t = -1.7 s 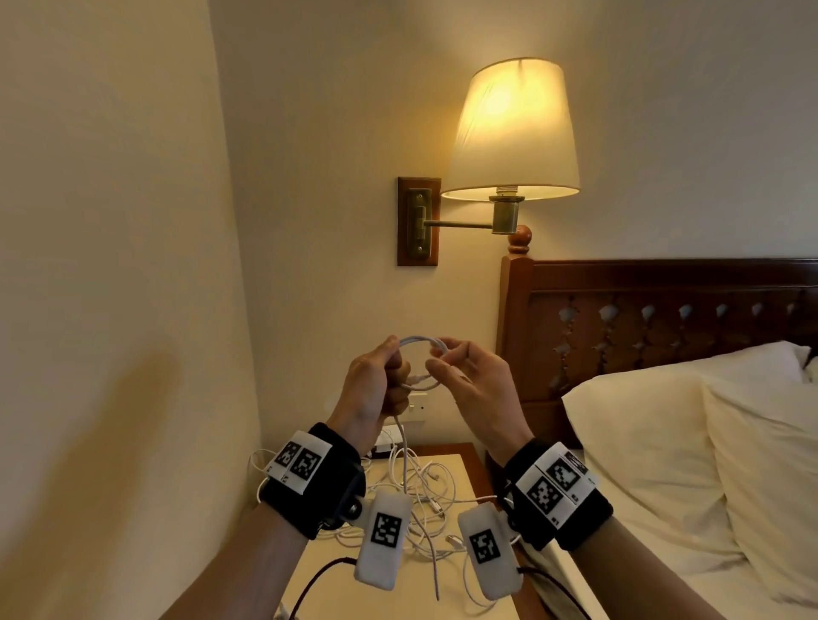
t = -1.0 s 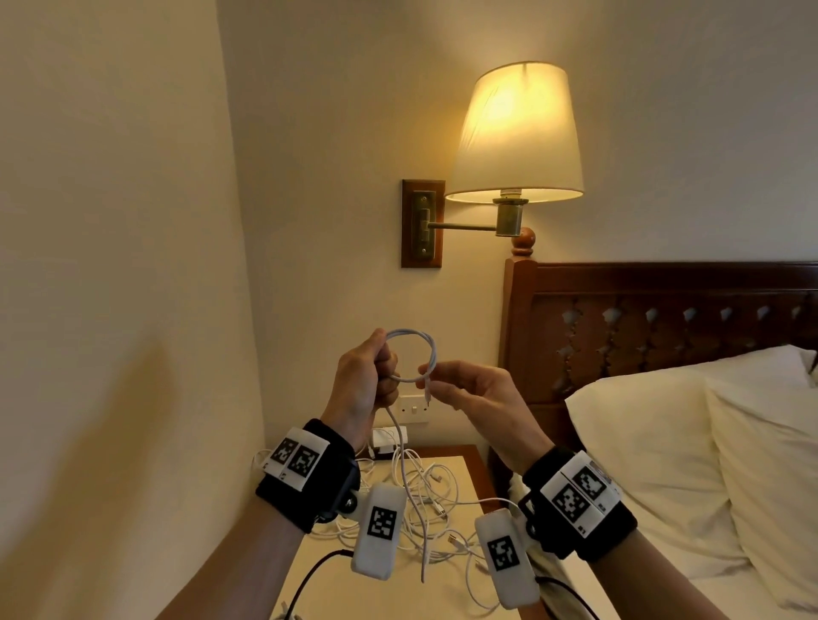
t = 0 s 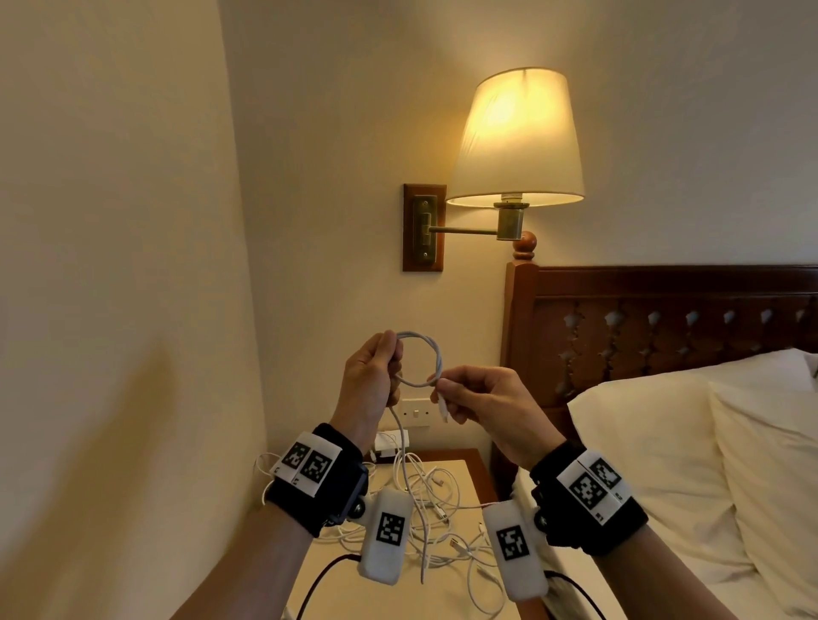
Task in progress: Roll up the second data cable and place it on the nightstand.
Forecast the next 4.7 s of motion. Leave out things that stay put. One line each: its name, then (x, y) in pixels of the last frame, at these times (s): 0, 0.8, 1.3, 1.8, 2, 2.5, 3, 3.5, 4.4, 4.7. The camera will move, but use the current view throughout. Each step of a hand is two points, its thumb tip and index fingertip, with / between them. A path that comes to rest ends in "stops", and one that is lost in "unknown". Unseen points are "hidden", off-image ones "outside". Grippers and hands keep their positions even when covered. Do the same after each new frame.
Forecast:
white data cable: (417, 359) (433, 366) (471, 339) (462, 361) (460, 392) (461, 385) (499, 341) (496, 356) (494, 343) (494, 360)
left hand: (389, 335)/(401, 360) (408, 340)/(421, 367) (395, 410)/(400, 428) (481, 386)/(469, 395) (468, 360)/(452, 350) (453, 341)/(457, 365) (437, 389)/(439, 413) (521, 393)/(495, 409) (428, 378)/(430, 404) (483, 430)/(462, 455)
right hand: (442, 384)/(428, 381) (458, 342)/(436, 359) (508, 310)/(498, 323) (473, 354)/(461, 375) (469, 353)/(457, 379) (481, 347)/(488, 370) (539, 309)/(536, 323) (495, 327)/(485, 357) (534, 302)/(531, 322) (505, 320)/(492, 342)

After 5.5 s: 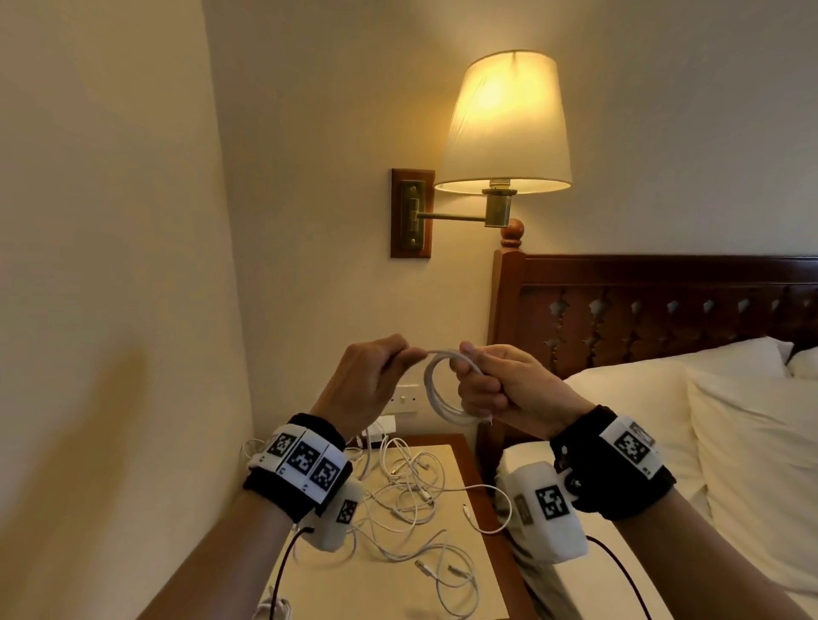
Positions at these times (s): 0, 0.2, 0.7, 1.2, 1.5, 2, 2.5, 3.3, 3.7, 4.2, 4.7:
white data cable: (447, 385) (448, 373) (456, 364) (436, 389) (449, 365) (441, 351) (436, 350) (453, 346) (434, 376) (432, 380) (426, 366)
left hand: (424, 351)/(411, 371) (402, 360)/(398, 385) (466, 428)/(441, 447) (422, 358)/(393, 363) (369, 360)/(364, 380) (363, 374)/(374, 388) (391, 357)/(400, 383) (397, 454)/(386, 472) (421, 377)/(406, 410) (397, 384)/(394, 380) (392, 352)/(397, 348)
right hand: (463, 340)/(456, 369) (467, 331)/(461, 350) (454, 333)/(446, 361) (445, 351)/(433, 381) (474, 325)/(468, 345) (467, 325)/(464, 334) (464, 326)/(463, 333) (475, 312)/(466, 326) (439, 345)/(428, 373) (448, 338)/(447, 361) (443, 321)/(443, 346)

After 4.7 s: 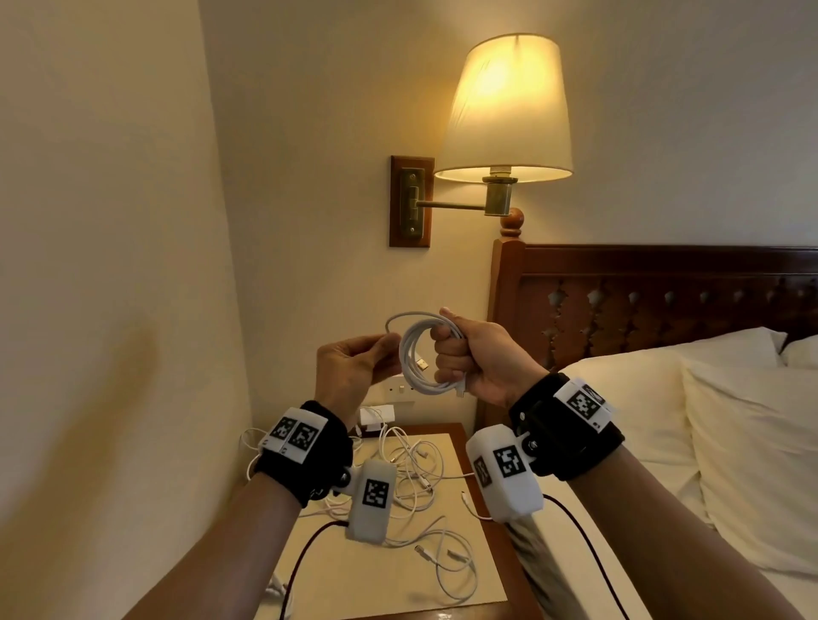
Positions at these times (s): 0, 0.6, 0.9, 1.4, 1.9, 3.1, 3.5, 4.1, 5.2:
white data cable: (428, 354) (429, 358) (439, 350) (430, 345) (412, 353) (420, 375) (424, 391) (420, 375) (392, 362)
left hand: (393, 340)/(398, 336) (437, 345)/(440, 366) (421, 359)/(415, 368) (385, 376)/(389, 405) (393, 359)/(409, 352) (402, 375)/(414, 389) (405, 361)/(409, 329) (413, 390)/(406, 397) (376, 381)/(388, 365)
right hand: (445, 309)/(446, 334) (437, 301)/(441, 337) (433, 292)/(447, 328) (426, 301)/(441, 321) (433, 306)/(432, 338) (410, 333)/(416, 361) (403, 333)/(415, 373) (418, 318)/(409, 347) (415, 387)/(403, 359)

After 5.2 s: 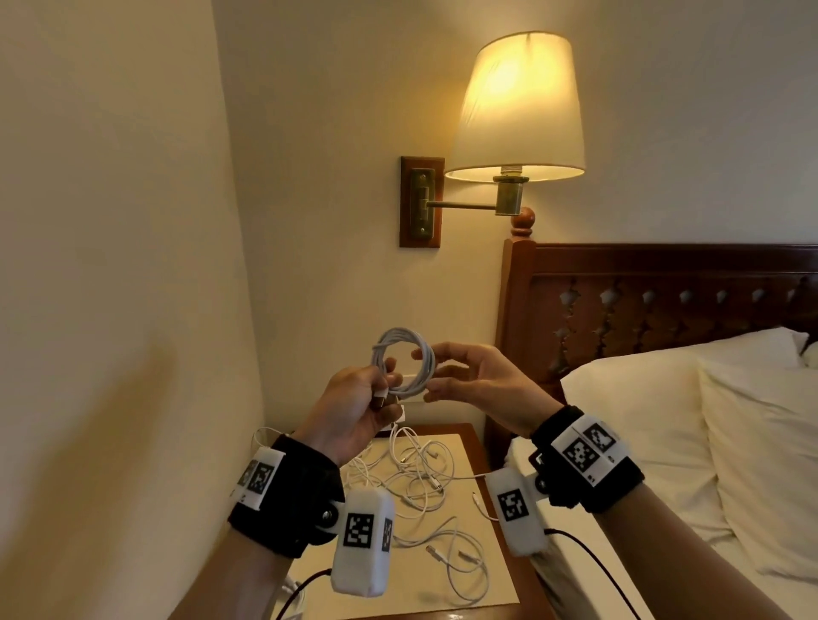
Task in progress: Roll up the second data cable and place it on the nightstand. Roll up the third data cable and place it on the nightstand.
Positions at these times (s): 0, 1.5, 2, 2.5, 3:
white data cable: (404, 362) (418, 397) (380, 481) (333, 594) (333, 604)
left hand: (388, 381)/(400, 365) (405, 393)/(404, 396) (366, 491)/(370, 495) (330, 608)/(330, 617) (332, 582)/outside
right hand: (428, 387)/(415, 359) (440, 380)/(421, 382) (452, 472)/(443, 461) unknown

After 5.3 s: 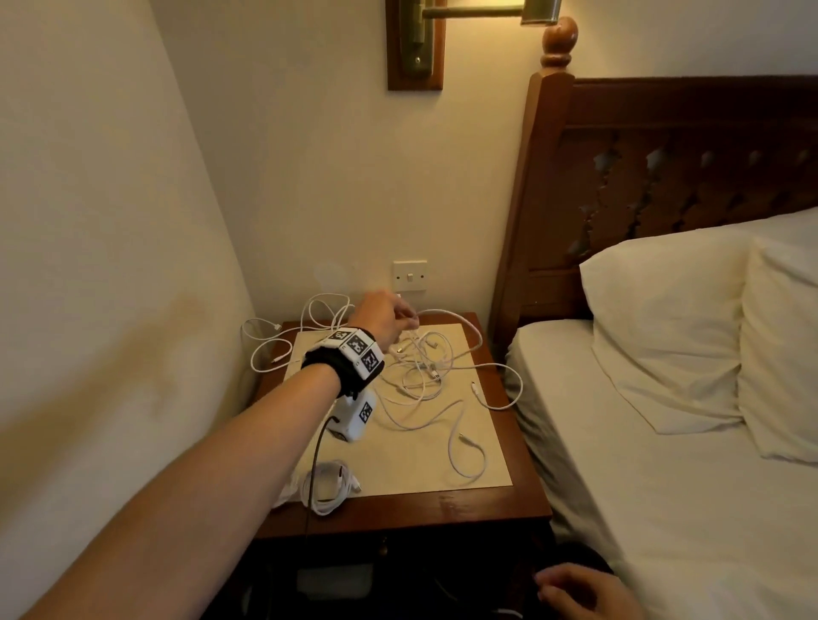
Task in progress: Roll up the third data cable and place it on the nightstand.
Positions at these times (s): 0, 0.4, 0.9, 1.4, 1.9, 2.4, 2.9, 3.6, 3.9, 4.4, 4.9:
white data cable: (435, 313) (417, 151) (377, 110) (470, 134) (444, 155) (429, 141) (544, 62) (474, 129) (481, 111) (441, 139) (515, 58)
left hand: (419, 325)/(418, 323) (395, 157)/(397, 148) (324, 113)/(324, 110) (428, 212)/(404, 240) (431, 80)/(423, 101) (430, 65)/(422, 130) (372, 204)/(374, 232) (464, 55)/(450, 56) (468, 18)/(469, 99) (454, 14)/(461, 99) (450, 198)/(419, 243)
right hand: (530, 593)/(530, 593) (423, 202)/(481, 142) (452, 118)/(454, 147) (471, 65)/(441, 102) (454, 109)/(422, 148) (471, 77)/(451, 97) outside (484, 51)/(454, 116) (500, 28)/(490, 70) (498, 32)/(481, 59) outside

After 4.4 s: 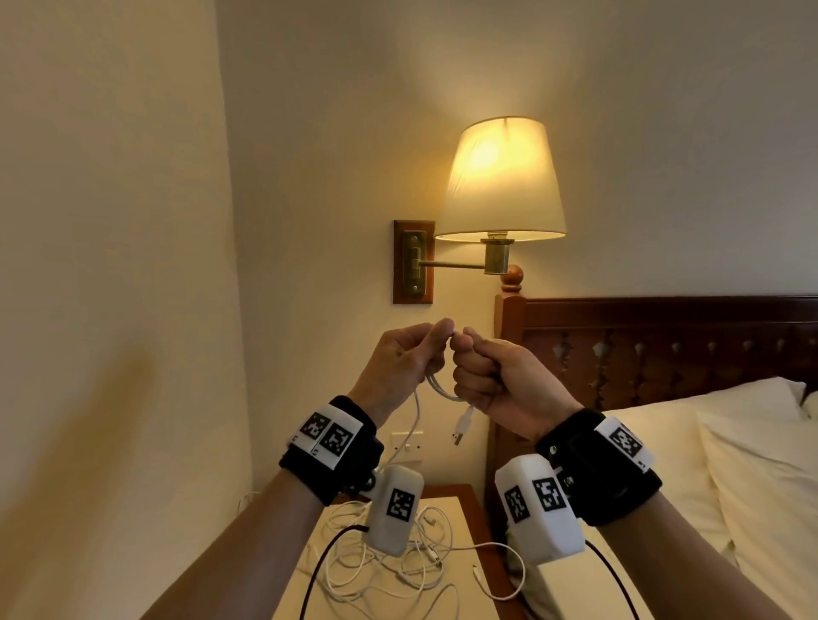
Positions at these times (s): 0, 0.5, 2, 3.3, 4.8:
white data cable: (441, 380) (480, 335) (423, 360) (402, 377) (397, 372)
left hand: (446, 321)/(451, 353) (447, 409)/(426, 438) (421, 308)/(426, 342) (379, 338)/(392, 372) (374, 328)/(390, 362)
right hand: (469, 329)/(462, 347) (503, 295)/(487, 312) (448, 315)/(429, 339) (411, 373)/(426, 359) (429, 418)/(416, 401)

